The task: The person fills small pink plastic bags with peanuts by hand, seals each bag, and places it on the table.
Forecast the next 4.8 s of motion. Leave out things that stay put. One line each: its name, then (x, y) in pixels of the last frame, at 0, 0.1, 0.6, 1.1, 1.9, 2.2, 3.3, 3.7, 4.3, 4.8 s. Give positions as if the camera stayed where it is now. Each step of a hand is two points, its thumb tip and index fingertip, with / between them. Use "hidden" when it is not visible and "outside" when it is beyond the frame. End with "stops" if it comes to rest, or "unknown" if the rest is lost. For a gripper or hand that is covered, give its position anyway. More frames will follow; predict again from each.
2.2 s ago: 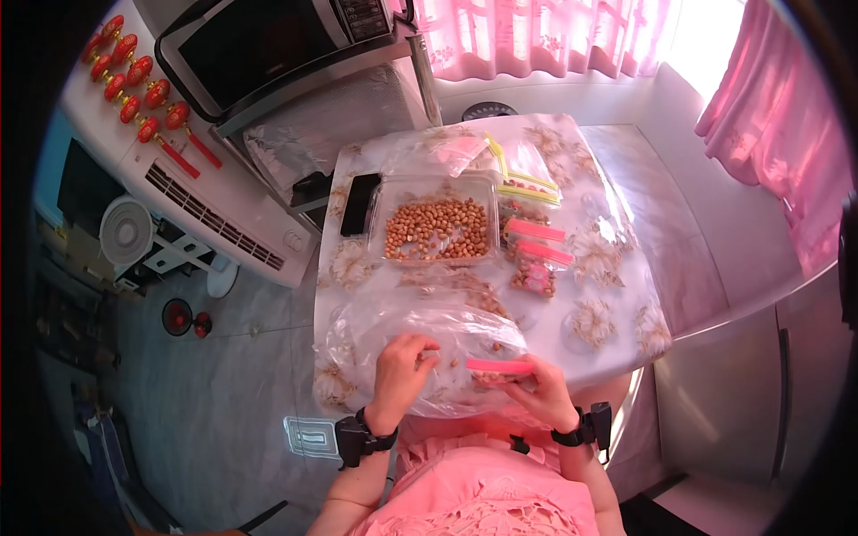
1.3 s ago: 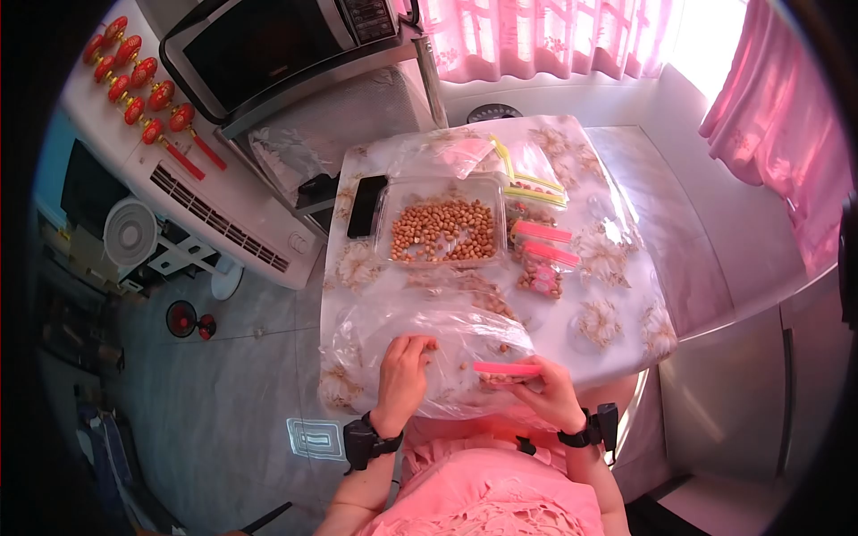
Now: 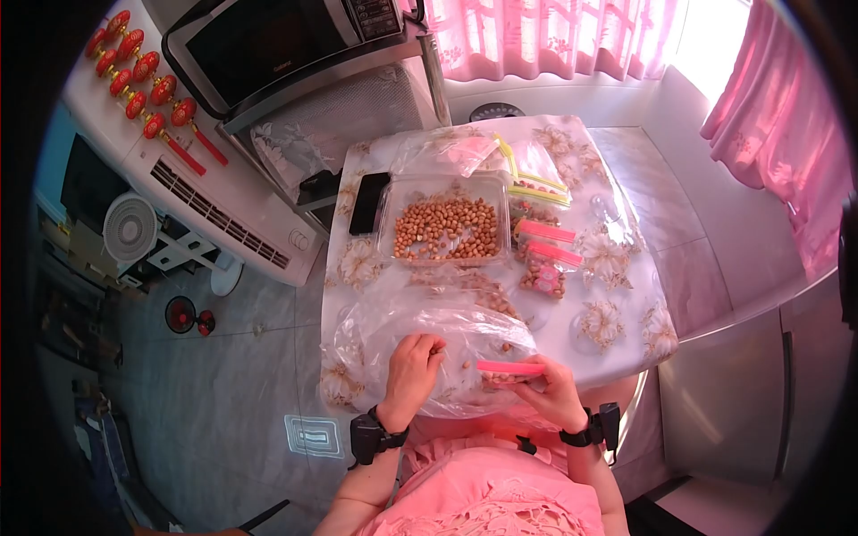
small pink zip bag of peanuts: (509, 374) (509, 374) (508, 374) (500, 375) (437, 355) (469, 372) (515, 389) (511, 378) (535, 392) (555, 285)
left hand: (438, 355)/(439, 344) (438, 355)/(438, 344) (470, 360)/(464, 349) (484, 373)/(481, 368) (423, 366)/(416, 362) (447, 380)/(442, 376) (501, 388)/(500, 382) (501, 384)/(494, 379) (521, 393)/(517, 383) (470, 382)/(469, 366)
right hand: (511, 384)/(516, 369) (512, 385)/(517, 369) (513, 384)/(516, 369) (513, 388)/(517, 371) (512, 387)/(515, 370) (511, 392)/(515, 370) (512, 395)/(511, 375) (511, 394)/(512, 377) (529, 400)/(528, 375) (558, 304)/(573, 292)

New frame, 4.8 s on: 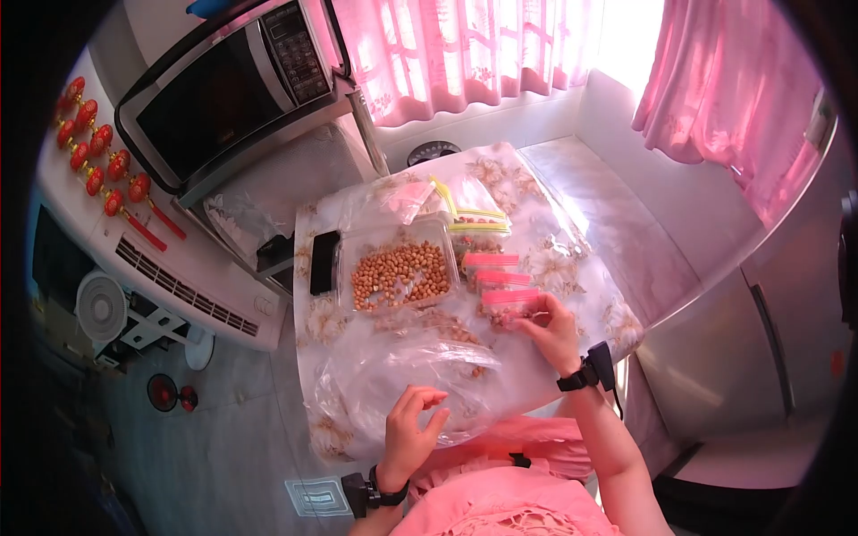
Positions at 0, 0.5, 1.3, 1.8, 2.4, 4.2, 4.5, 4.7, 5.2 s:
small pink zip bag of peanuts: (508, 307) (495, 292) (489, 298) stops
left hand: (447, 410)/(442, 396) (458, 422)/(456, 408) (448, 421)/(445, 407) stops
right hand: (515, 323)/(527, 309) (490, 311)/(514, 278) (484, 269)/(495, 246) (408, 241)/(412, 207) (384, 263)/(384, 234) (417, 197)/(414, 192) (418, 191)/(414, 181) stops

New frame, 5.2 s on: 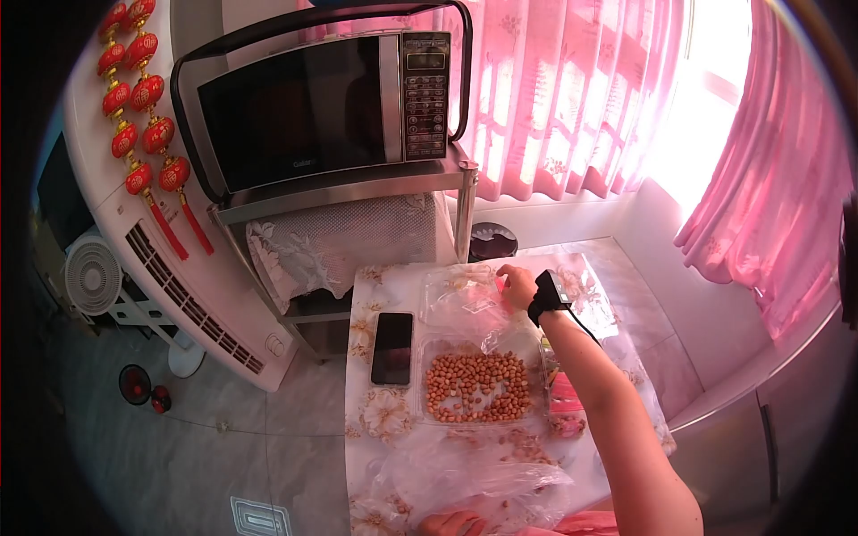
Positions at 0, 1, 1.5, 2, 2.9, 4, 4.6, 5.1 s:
small pink zip bag: hidden hidden hidden (507, 272) (586, 412) (582, 525) (564, 526) (568, 531)
right hand: (502, 285)/(496, 274) (497, 288)/(496, 277) (497, 286)/(494, 280) (500, 266)/(508, 268) (605, 410)/(612, 410) (589, 527)/(588, 518) outside/(572, 518) (575, 530)/(577, 520)

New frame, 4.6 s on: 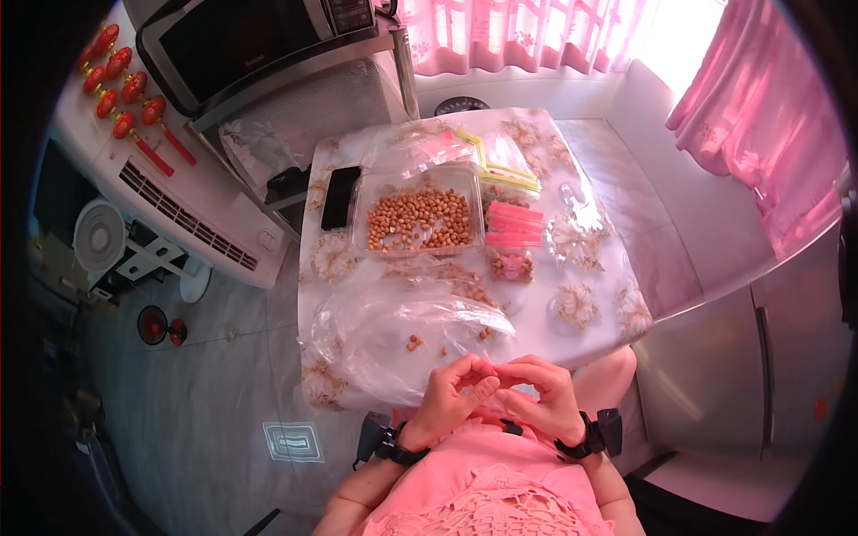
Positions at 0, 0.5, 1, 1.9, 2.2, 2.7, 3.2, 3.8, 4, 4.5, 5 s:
small pink zip bag: (491, 379) (499, 388) (507, 386) (513, 383) (520, 390) (496, 393) (500, 391) (502, 393) (499, 393) (532, 367) (527, 370)
left hand: (494, 381)/(491, 379) (493, 390)/(494, 385) (488, 392)/(483, 392) (500, 398)/(502, 390) (508, 419)/(504, 408) (491, 394)/(485, 390) (499, 412)/(497, 399) (497, 410)/(497, 397) (495, 411)/(498, 398) (432, 346)/(423, 327) (409, 275)/(413, 276)
right hand: (500, 394)/(498, 368) (506, 388)/(508, 374) (524, 373)/(517, 365) (525, 370)/(530, 364) (534, 371)/(536, 367) (490, 431)/(478, 352) (488, 428)/(479, 353) (488, 418)/(481, 362) (487, 415)/(478, 365) (521, 387)/(520, 337) (514, 391)/(513, 342)

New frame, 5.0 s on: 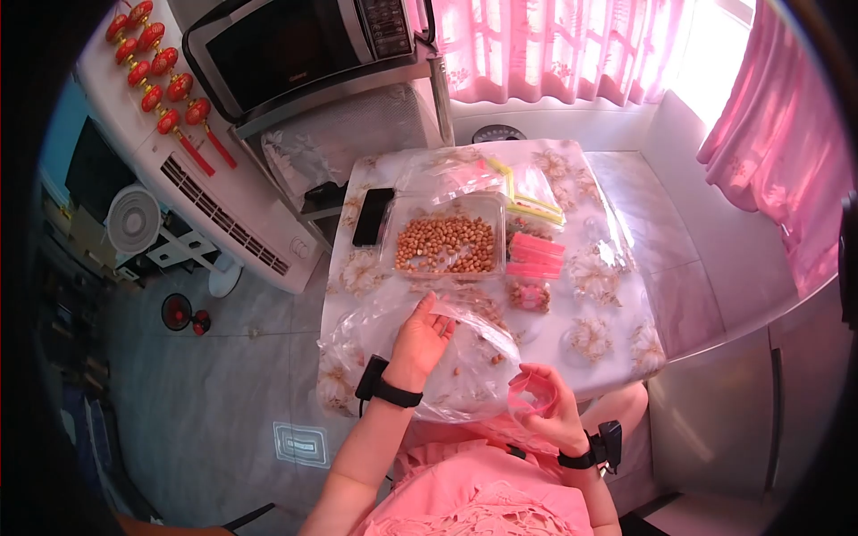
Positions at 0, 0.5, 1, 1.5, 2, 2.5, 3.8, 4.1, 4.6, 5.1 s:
small pink zip bag: (531, 397) (534, 399) (532, 398) (507, 383) (514, 380) (529, 389) (505, 408) (504, 411) (508, 409) (514, 405)
large clear plastic bag with peanuts: (428, 351) (445, 353) (438, 352) (434, 347) stops
left hand: (430, 296)/(435, 297) (418, 319)/(421, 318) (444, 356)/(443, 331) (445, 303)/(459, 308) (423, 343)/(409, 334) (443, 365)/(440, 346) (487, 403)/(494, 393) (494, 411)/(498, 398) (466, 391)/(465, 379) (441, 373)/(437, 360)
right hand: (516, 415)/(521, 369) (521, 417)/(524, 369) (518, 419)/(521, 371) (498, 401)/(498, 354) (501, 396)/(506, 349) (514, 408)/(521, 360) (492, 421)/(497, 370) (491, 422)/(496, 374) (497, 423)/(502, 376) (503, 417)/(511, 372)

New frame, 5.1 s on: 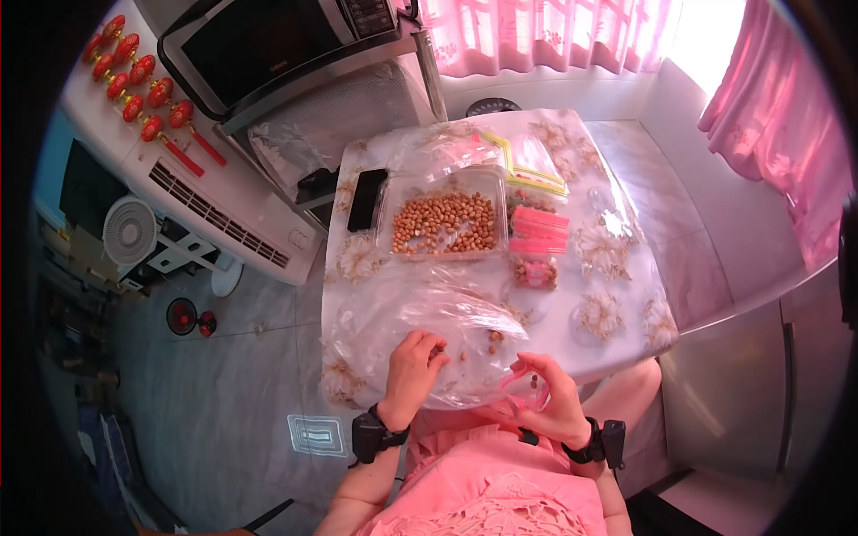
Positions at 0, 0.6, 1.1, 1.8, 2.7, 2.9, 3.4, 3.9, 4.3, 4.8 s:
left hand: (447, 360)/(442, 346) (444, 361)/(446, 352) (494, 391)/(501, 374) (463, 364)/(461, 348) (473, 359)/(476, 347) (440, 322)/(446, 305) (456, 312)/(455, 300) (504, 341)/(502, 318) (481, 347)/(476, 323) (487, 344)/(495, 329)
right hand: (514, 404)/(520, 356) (511, 406)/(515, 358) (502, 413)/(502, 362) stops

